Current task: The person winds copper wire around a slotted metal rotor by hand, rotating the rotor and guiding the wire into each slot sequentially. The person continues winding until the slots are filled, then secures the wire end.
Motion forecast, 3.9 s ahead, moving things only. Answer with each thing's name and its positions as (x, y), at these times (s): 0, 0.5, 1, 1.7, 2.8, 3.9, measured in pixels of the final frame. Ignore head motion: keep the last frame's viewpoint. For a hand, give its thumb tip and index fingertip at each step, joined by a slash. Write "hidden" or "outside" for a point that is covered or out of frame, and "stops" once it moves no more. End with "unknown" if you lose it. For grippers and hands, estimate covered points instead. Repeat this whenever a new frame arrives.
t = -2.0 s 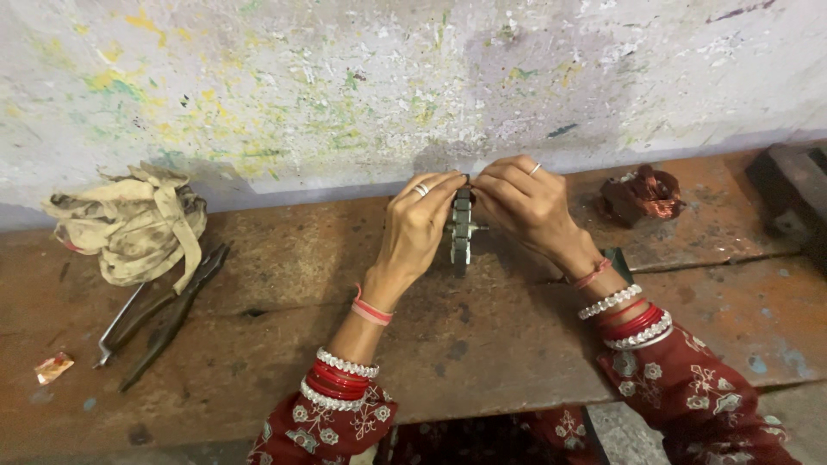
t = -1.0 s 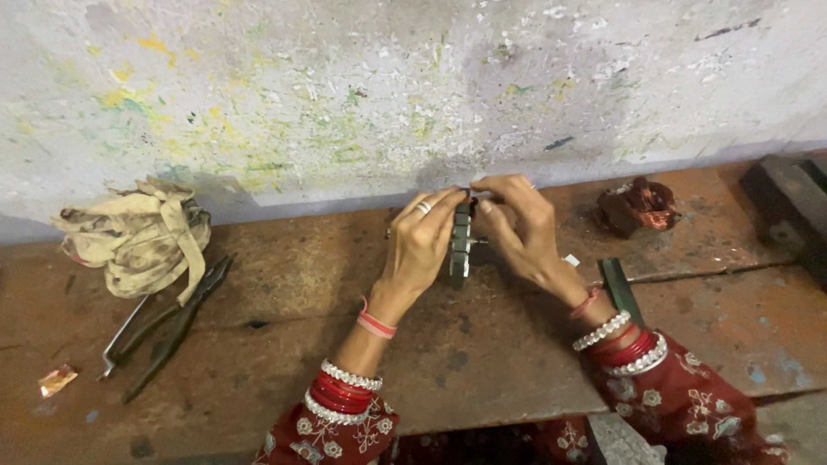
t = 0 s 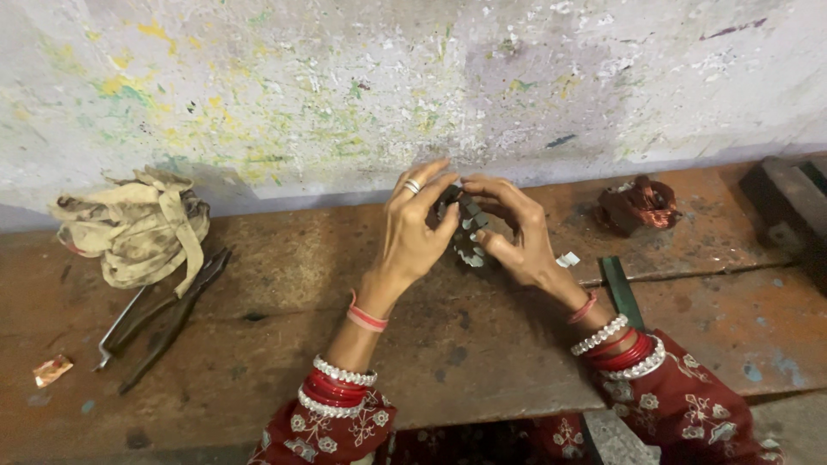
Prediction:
left hand: (452, 206)/(451, 176) (472, 218)/(459, 190) (481, 216)/(468, 202) (473, 213)/(459, 196) (477, 215)/(462, 206) (476, 215)/(472, 207)
right hand: (483, 235)/(471, 185) (492, 194)/(487, 175) (490, 199)/(504, 193) (479, 206)/(486, 204) (476, 208)/(482, 207) (483, 203)/(487, 203)

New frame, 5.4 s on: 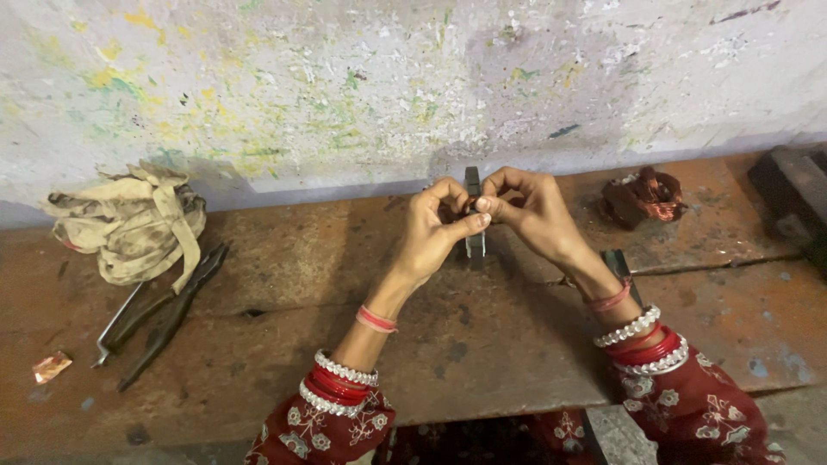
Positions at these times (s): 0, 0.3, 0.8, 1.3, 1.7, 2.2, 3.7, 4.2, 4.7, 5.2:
small copper wire loop: (470, 205) (464, 199) (463, 192) (468, 181) (462, 183) (457, 186) (487, 196) stops
left hand: (484, 218)/(467, 215) (470, 211)/(458, 206) (453, 190)/(453, 175) (460, 195)/(458, 174) (453, 197)/(450, 182) (446, 193)/(443, 190) (479, 213)/(469, 154) (480, 214)/(479, 173) (481, 211)/(480, 167) (476, 214)/(470, 166)
right hand: (479, 204)/(484, 203) (502, 186)/(500, 161) (482, 209)/(484, 175) (476, 211)/(483, 181) (470, 216)/(479, 194) (466, 221)/(473, 197) (495, 191)/(493, 175) (495, 195)/(495, 187) (491, 182)/(496, 176) (489, 193)/(485, 170)

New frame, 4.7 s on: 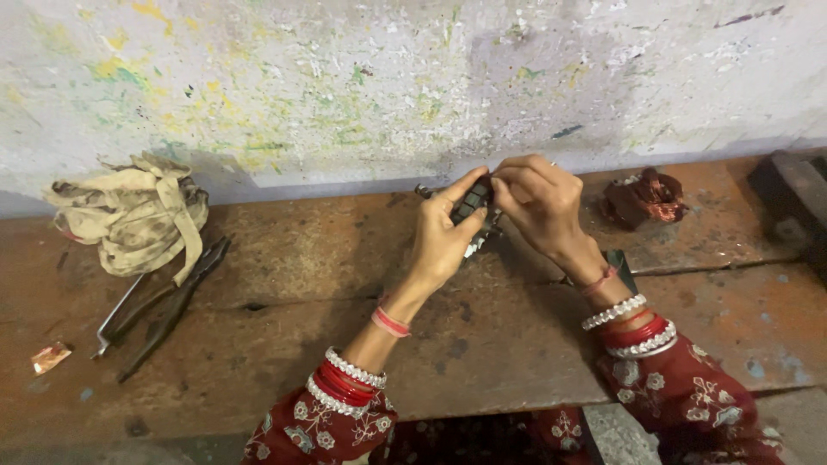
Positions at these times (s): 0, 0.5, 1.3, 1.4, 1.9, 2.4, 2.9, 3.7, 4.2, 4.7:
small copper wire loop: (492, 190) (492, 189) (499, 188) (499, 188) (503, 173) (505, 176) (513, 182) (508, 191) (494, 178) (480, 182)
left hand: (486, 208)/(485, 164) (480, 211)/(475, 163) (490, 216)/(482, 159) (488, 218)/(479, 161) (487, 221)/(473, 155) (488, 222)/(473, 159) (492, 223)/(479, 160) (500, 215)/(488, 172) (480, 204)/(479, 177) (461, 200)/(464, 177)
right hand: (497, 180)/(502, 173) (494, 190)/(491, 167) (499, 174)/(504, 174) (498, 175)/(504, 173) (517, 164)/(514, 171) (500, 183)/(499, 172) (529, 158)/(511, 178) (506, 175)/(509, 183) (528, 161)/(509, 170) (504, 179)/(493, 165)

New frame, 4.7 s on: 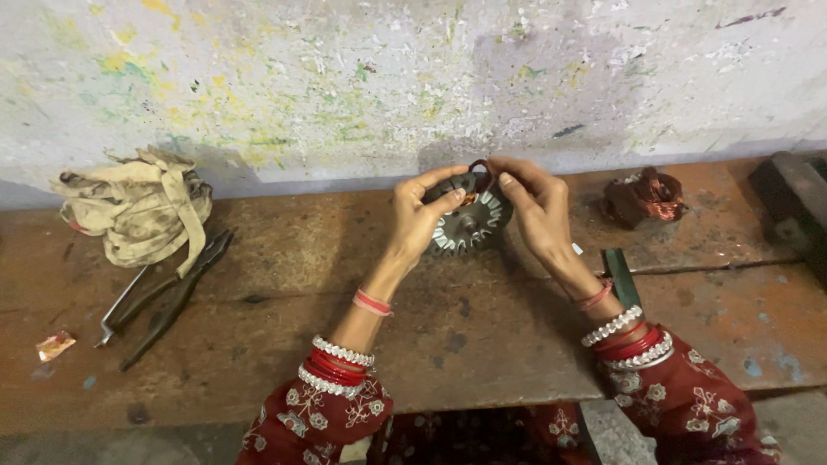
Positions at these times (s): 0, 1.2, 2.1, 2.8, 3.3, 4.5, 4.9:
slotted metal rotor with shaft: (467, 217) (466, 228) (484, 222) (483, 222) (493, 217) (482, 213) (466, 208)
left hand: (461, 196)/(464, 173) (470, 189)/(478, 178) (493, 212)/(477, 188) (506, 225)/(479, 168) (522, 255)/(474, 163) (491, 215)/(482, 190) (469, 205)/(465, 187)
right hand: (503, 176)/(493, 161) (492, 193)/(488, 184) (506, 177)/(504, 173) (515, 170)/(503, 161) (500, 183)/(499, 174) (504, 177)/(504, 180) (492, 181)/(488, 178)

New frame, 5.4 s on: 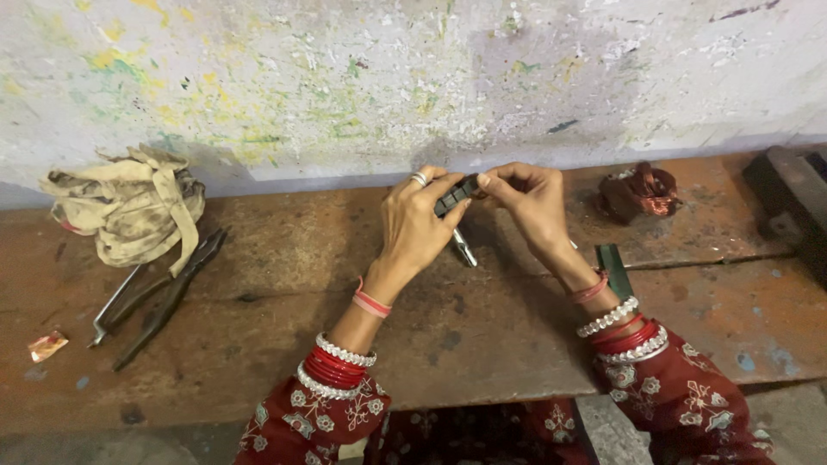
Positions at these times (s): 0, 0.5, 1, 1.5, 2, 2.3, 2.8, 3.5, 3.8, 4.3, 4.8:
right hand: (486, 179)/(482, 178) (489, 175)/(483, 179) (476, 180)/(475, 179) (475, 172)/(478, 177) (483, 173)/(482, 186) (473, 183)/(474, 174) (477, 179)/(480, 179) (479, 197)/(477, 165) stops

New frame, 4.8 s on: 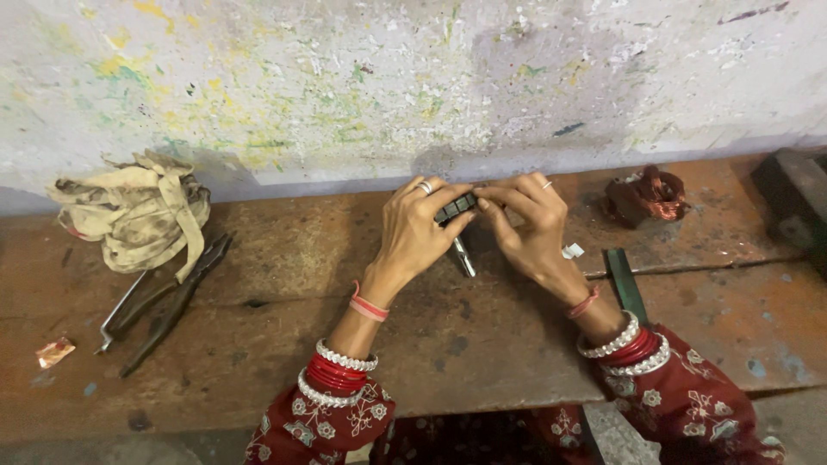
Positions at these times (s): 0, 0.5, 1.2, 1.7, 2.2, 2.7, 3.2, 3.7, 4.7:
small copper wire loop: hidden (489, 198) (493, 210) (481, 213) (478, 221) (483, 218) (474, 231) (472, 220) (459, 233)
left hand: (467, 216)/(463, 189) (470, 211)/(467, 189) (458, 217)/(465, 189) (455, 217)/(463, 190) (453, 220)/(464, 189) (454, 216)/(463, 190) (444, 224)/(460, 190) (457, 213)/(464, 190) (466, 218)/(467, 194)
right hand: (483, 199)/(481, 187) (491, 195)/(495, 194) (481, 207)/(487, 202) (499, 222)/(496, 217) (478, 217)/(477, 225) (503, 221)/(498, 224) (475, 240)/(476, 227) (468, 240)/(478, 231) (452, 257)/(472, 257)

